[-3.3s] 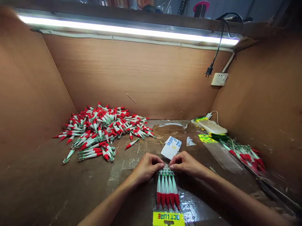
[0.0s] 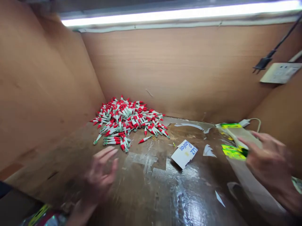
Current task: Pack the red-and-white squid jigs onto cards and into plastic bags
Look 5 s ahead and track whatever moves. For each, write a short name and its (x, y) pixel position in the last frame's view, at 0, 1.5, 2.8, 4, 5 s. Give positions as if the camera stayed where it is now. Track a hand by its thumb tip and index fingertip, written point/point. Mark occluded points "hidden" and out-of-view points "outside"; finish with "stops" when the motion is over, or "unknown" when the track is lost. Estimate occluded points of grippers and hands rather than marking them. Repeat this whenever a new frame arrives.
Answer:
white card sleeve with blue lettering: (184, 154) (161, 163) (160, 158) (157, 153) (156, 157)
red-and-white squid jig: (145, 139) (169, 144) (164, 164) (161, 158) (163, 164)
red-and-white squid jig: hidden hidden hidden (170, 142) (164, 154)
left hand: (115, 163)/(115, 152) (150, 173)/(158, 151) (149, 164)/(158, 144) (147, 160)/(152, 139) (149, 167)/(154, 142)
right hand: (250, 160)/(244, 151) (173, 143)/(175, 143) (165, 149)/(162, 149) (171, 143)/(170, 141) (160, 161)/(160, 162)

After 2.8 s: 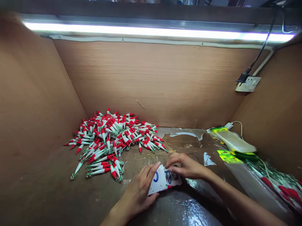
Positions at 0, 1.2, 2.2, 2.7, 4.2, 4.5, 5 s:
white card sleeve with blue lettering: (163, 179) (160, 173) (158, 179) (164, 182) (159, 182) (162, 180) (161, 180)
red-and-white squid jig: (169, 186) (164, 180) (167, 187) (166, 191) (168, 191) (167, 190) (165, 188)
red-and-white squid jig: hidden (173, 158) (169, 174) (167, 185) hidden (166, 183) (165, 182)
red-and-white squid jig: hidden hidden hidden (157, 127) (166, 174) (165, 178) (164, 177)
left hand: (153, 192)/(161, 164) (150, 186)/(154, 159) (153, 195)/(156, 162) (153, 200)/(158, 165) (153, 197)/(157, 163) stops
right hand: (169, 168)/(166, 169) (175, 159)/(172, 157) (166, 184)/(166, 186) (160, 129)/(160, 126) (169, 181)/(170, 182) (168, 134)/(167, 135) (169, 136)/(170, 136)

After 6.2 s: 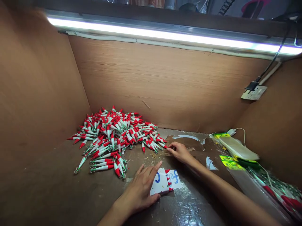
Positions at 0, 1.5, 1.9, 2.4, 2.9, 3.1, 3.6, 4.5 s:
white card sleeve with blue lettering: (164, 181) (168, 181) (169, 190) (169, 193) (170, 193) (170, 193) (178, 191) (180, 191)
clear plastic bag with yellow header: (245, 182) (245, 182) (245, 182) (245, 182) (245, 182) (245, 182) (249, 184) (234, 173)
clear plastic bag with yellow header: hidden hidden hidden hidden hidden hidden (250, 190) (228, 177)
red-and-white squid jig: (170, 189) (173, 190) (176, 199) (178, 205) (180, 205) (181, 205) (188, 200) (190, 204)
red-and-white squid jig: (169, 184) hidden (176, 193) (178, 198) (179, 199) (180, 198) (186, 194) (188, 198)
red-and-white squid jig: (168, 179) (174, 181) (176, 186) (177, 189) (179, 192) (181, 191) (185, 188) (186, 192)
red-and-white squid jig: (168, 172) hidden hidden hidden hidden hidden (187, 184) (189, 191)
red-and-white squid jig: (162, 145) (183, 171) (180, 178) (178, 185) (178, 182) (178, 181) (183, 179) (186, 184)
red-and-white squid jig: hidden (168, 166) (167, 171) (166, 159) stops
left hand: (156, 197)/(162, 164) (158, 194)/(166, 163) (160, 204)/(169, 179) (162, 206)/(169, 183) (160, 210)/(170, 184) (163, 210)/(171, 184) (170, 209)/(176, 184) (173, 198)/(173, 171)
right hand: (168, 149)/(168, 151) (190, 170)/(189, 170) (186, 179)/(184, 179) (179, 188)/(180, 189) (180, 189)/(177, 189) (183, 185)/(178, 184) (255, 187)/(255, 189) (243, 152)/(236, 148)

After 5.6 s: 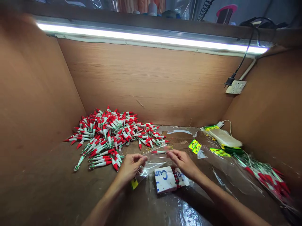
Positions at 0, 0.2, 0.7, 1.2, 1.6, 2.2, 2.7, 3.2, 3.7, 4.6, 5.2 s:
white card sleeve with blue lettering: (170, 180) (170, 180) (185, 184) (187, 174) (182, 180) (179, 180) (178, 180) (179, 179) (178, 180) (176, 179) (174, 180)
clear plastic bag with yellow header: (150, 166) (146, 167) (150, 168) (155, 184) (154, 182) (154, 187) (150, 177) (152, 174) (152, 174) (152, 175) (154, 176)
red-and-white squid jig: hidden hidden hidden (186, 165) (179, 170) (177, 170) (172, 171) (174, 170) (173, 171) hidden hidden
red-and-white squid jig: hidden hidden hidden (186, 170) (180, 175) (178, 174) (173, 176) (174, 175) (173, 175) hidden hidden
red-and-white squid jig: hidden hidden hidden (186, 174) (181, 179) (179, 179) (173, 180) (175, 179) (173, 180) hidden hidden
red-and-white squid jig: hidden hidden hidden (186, 178) (182, 184) (180, 184) (173, 184) (175, 183) (173, 185) hidden hidden
red-and-white squid jig: hidden hidden hidden (185, 182) (182, 189) (180, 189) (173, 189) hidden hidden hidden hidden
left hand: (148, 156)/(147, 163) (145, 153)/(144, 159) (149, 158)/(146, 166) (156, 171)/(151, 177) (157, 174)/(151, 180) (158, 178)/(155, 178) (172, 206)/(167, 184) (165, 184)/(166, 186) (163, 182)/(164, 186) (168, 185)/(171, 188) (168, 192)/(170, 170)
right hand: (169, 155)/(165, 158) (157, 197)/(155, 166) (186, 206)/(182, 194) (200, 188)/(189, 161) (199, 191)/(181, 165) (197, 190)/(180, 164) (185, 194)/(177, 163) (188, 192)/(178, 162) (188, 194)/(177, 163) (181, 194)/(174, 165) (181, 196)/(173, 180)

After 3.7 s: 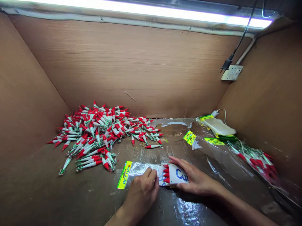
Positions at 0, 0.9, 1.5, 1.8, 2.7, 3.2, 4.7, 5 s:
white card sleeve with blue lettering: (172, 175) (170, 175) (167, 175) (167, 179) (125, 153) (141, 152) (190, 150) (190, 150)
clear plastic bag with yellow header: (141, 175) (140, 177) (143, 176) (139, 185) (126, 184) (140, 184) (155, 177) (154, 176)
red-and-white squid jig: (166, 166) hidden hidden hidden hidden hidden (147, 169) (147, 170)
red-and-white squid jig: (166, 171) hidden hidden hidden hidden hidden (151, 169) (151, 170)
red-and-white squid jig: (167, 175) hidden hidden hidden hidden hidden (155, 170) (154, 170)
red-and-white squid jig: (167, 180) hidden hidden hidden hidden hidden (160, 168) (159, 169)
left hand: (156, 179)/(157, 182) (161, 182)/(164, 185) (161, 188)/(163, 166) (170, 204)/(168, 165) (134, 179)/(138, 152) (148, 186)/(148, 152) (159, 177)/(160, 168) (160, 177)/(160, 169)
right hand: (181, 188)/(170, 158) (174, 189)/(167, 161) (174, 191)/(166, 176) (172, 198)/(166, 179) (138, 177)/(145, 132) (130, 172)/(140, 128) (162, 170)/(162, 175) (162, 174)/(161, 176)

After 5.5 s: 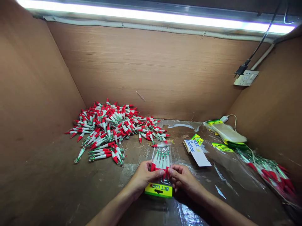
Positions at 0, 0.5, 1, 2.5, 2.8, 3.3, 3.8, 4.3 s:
clear plastic bag with yellow header: (160, 171) (138, 184) (130, 158) (140, 162) stops
red-and-white squid jig: (154, 163) (155, 156) (155, 156) hidden hidden hidden hidden hidden
left hand: (166, 174)/(165, 169) (145, 184)/(146, 158) (151, 161)/(150, 159) (163, 155)/(166, 154) stops
right hand: (168, 170)/(168, 177) (170, 177)/(170, 187) (172, 160)/(168, 161) (169, 164)/(164, 160) stops

